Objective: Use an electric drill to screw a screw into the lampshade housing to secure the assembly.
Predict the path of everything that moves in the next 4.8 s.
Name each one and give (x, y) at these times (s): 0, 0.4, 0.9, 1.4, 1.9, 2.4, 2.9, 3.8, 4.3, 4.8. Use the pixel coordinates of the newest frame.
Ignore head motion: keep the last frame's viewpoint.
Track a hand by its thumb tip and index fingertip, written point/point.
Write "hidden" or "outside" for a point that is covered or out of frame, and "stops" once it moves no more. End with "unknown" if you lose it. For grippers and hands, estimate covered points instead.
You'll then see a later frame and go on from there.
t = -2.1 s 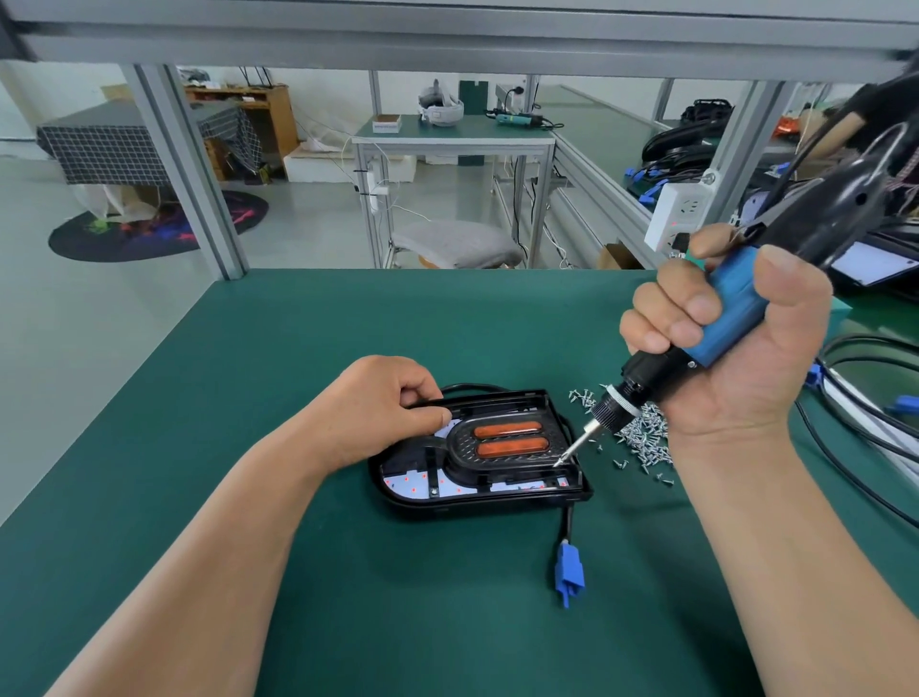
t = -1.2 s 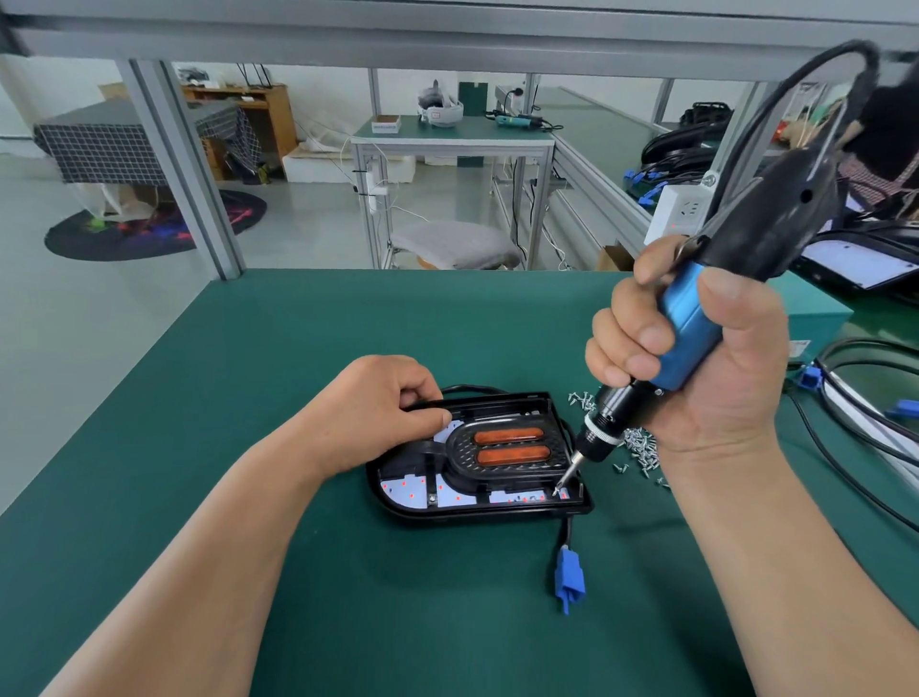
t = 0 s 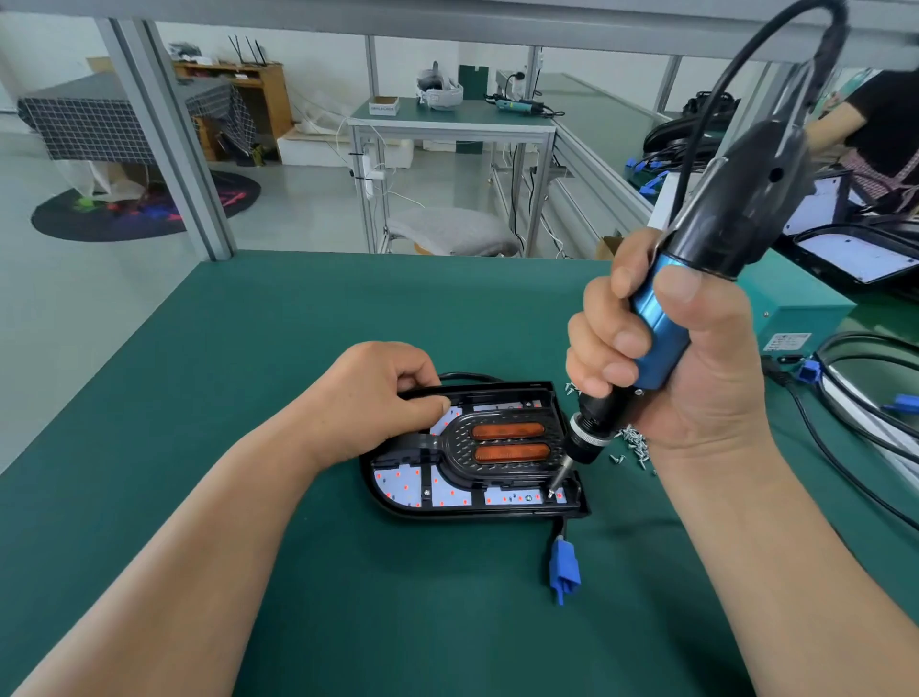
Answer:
blue and black electric screwdriver: (668, 316) (667, 312) (664, 320) (681, 335) (664, 331) (692, 327) (713, 324) (674, 323) (795, 306) outside
right hand: (641, 274)/(613, 290) (654, 258)/(610, 265) (644, 256)/(621, 272) (662, 275)/(615, 277) (593, 305)/(587, 294) (686, 256)/(656, 274) (713, 246)/(680, 267) (629, 294)/(639, 317) (873, 232)/(769, 253) outside

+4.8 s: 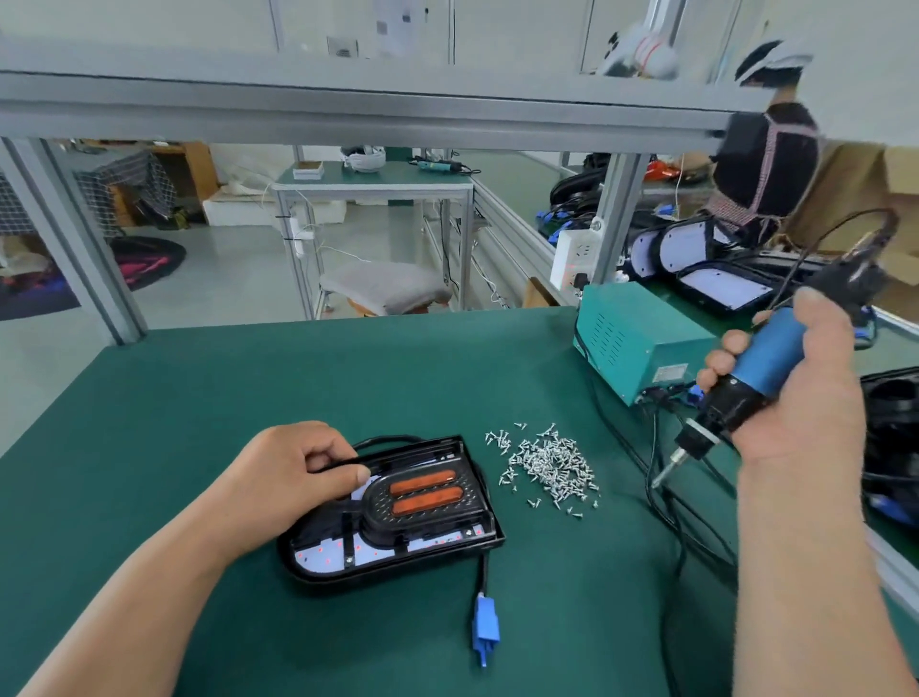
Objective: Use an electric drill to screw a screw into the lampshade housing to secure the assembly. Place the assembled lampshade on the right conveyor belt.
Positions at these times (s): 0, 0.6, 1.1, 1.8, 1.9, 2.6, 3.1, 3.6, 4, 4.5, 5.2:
blue and black electric screwdriver: (773, 354) (639, 391) (624, 415) (639, 424) stops
black lampshade housing with orange strips: (393, 510) (393, 509) (394, 507) (396, 504) (397, 505) (377, 460) (396, 416) (466, 371) (689, 302) (863, 327) (803, 361)
left hand: (365, 470)/(352, 470) (362, 469)/(353, 467) (364, 470)/(355, 454) (367, 466)/(350, 443) (366, 466)/(348, 450) (338, 437)/(319, 457) (345, 406)/(326, 439) (339, 393)/(359, 441) (347, 401)/(366, 443) (343, 402)/(360, 440) (339, 402)/(354, 442)
right hand: (832, 300)/(794, 331) (625, 411)/(648, 410) (611, 435)/(629, 422) (512, 459)/(516, 467) (496, 469)/(519, 479) (461, 417)/(445, 424) (412, 432)/(416, 364) (504, 374)/(490, 326) (723, 323)/(721, 276) (896, 324)/(918, 305) (809, 350)/(845, 306)

